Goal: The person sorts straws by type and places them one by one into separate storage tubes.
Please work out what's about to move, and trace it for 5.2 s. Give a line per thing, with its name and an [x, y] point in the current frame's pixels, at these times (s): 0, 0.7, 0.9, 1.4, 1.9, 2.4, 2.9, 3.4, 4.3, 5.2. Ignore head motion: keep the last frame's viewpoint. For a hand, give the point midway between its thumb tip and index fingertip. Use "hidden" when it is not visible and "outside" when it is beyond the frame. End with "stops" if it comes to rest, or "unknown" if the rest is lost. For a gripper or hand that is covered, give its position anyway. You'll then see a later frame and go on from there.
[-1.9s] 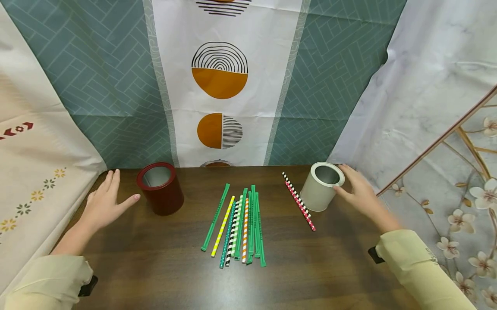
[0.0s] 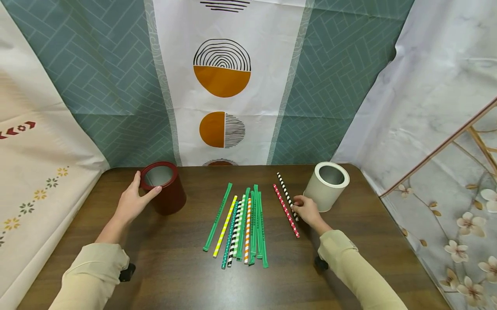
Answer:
black and white striped straw: [288, 196] [276, 198] [275, 198] [275, 196] [271, 179] [255, 165] [234, 153] [216, 143] [183, 159] [167, 172]
right hand: [291, 203] [274, 199] [273, 200] [274, 197] [268, 186] [251, 172] [229, 158] [209, 147] [177, 162] [164, 175]

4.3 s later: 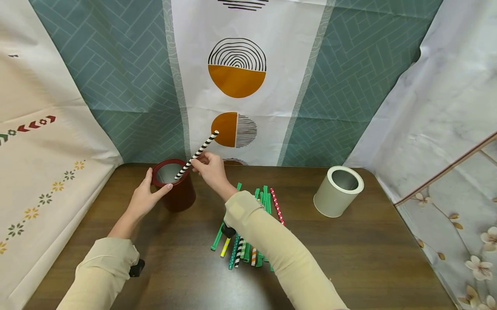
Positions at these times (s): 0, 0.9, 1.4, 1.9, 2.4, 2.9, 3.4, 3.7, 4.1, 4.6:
black and white striped straw: [194, 158] [179, 170] [179, 176] stops
right hand: [189, 161] [175, 173] [183, 177] [211, 180] [243, 179] [266, 188] [274, 199] [273, 202] stops

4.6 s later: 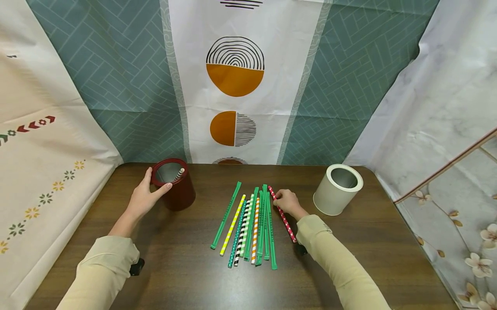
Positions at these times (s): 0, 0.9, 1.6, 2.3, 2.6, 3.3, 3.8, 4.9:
red polka dot straw: [282, 214] [282, 203] [272, 185] [252, 155] [238, 147] [209, 151] [190, 163] [178, 175]
right hand: [273, 202] [279, 187] [272, 171] [256, 141] [243, 133] [214, 141] [197, 152] [180, 169]

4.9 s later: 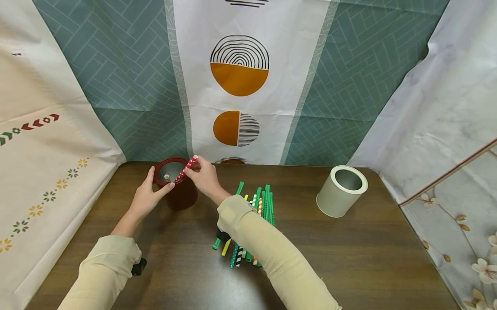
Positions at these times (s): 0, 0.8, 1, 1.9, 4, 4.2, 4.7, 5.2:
orange and white striped straw: [260, 208] [260, 208] [260, 208] [260, 208] [262, 233] [264, 232] [266, 231] [265, 224]
right hand: [183, 168] [204, 175] [215, 176] [247, 193] [257, 214] [258, 214] [260, 213] [262, 204]

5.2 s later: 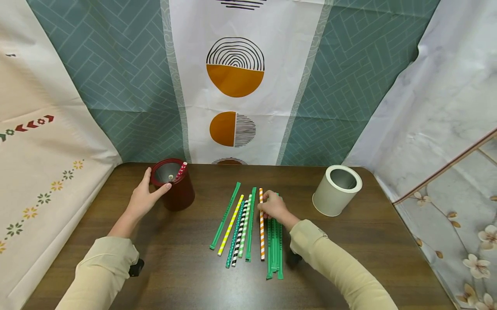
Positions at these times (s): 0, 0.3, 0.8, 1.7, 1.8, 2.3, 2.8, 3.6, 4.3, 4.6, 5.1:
orange and white striped straw: [262, 224] [259, 218] [254, 201] [236, 166] [233, 162] [216, 147] [197, 153] [181, 171] stops
right hand: [259, 204] [258, 199] [257, 183] [241, 149] [239, 145] [223, 136] [203, 143] [184, 161] [179, 174] [190, 172] [214, 171]

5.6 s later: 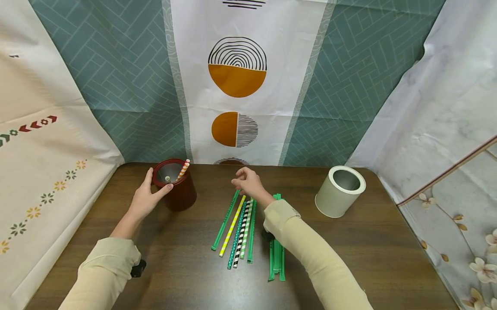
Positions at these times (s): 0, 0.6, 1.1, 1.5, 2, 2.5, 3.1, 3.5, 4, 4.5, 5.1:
light green and white striped straw: [247, 228] [247, 228] [247, 228] [247, 228] [245, 227] [257, 228] [258, 227] [257, 220] [254, 206] [248, 190] [230, 167]
right hand: [231, 179] [243, 192] [247, 200] [247, 206] [247, 210] [249, 213] [250, 210] [249, 202] [249, 190] [244, 173] [231, 149]

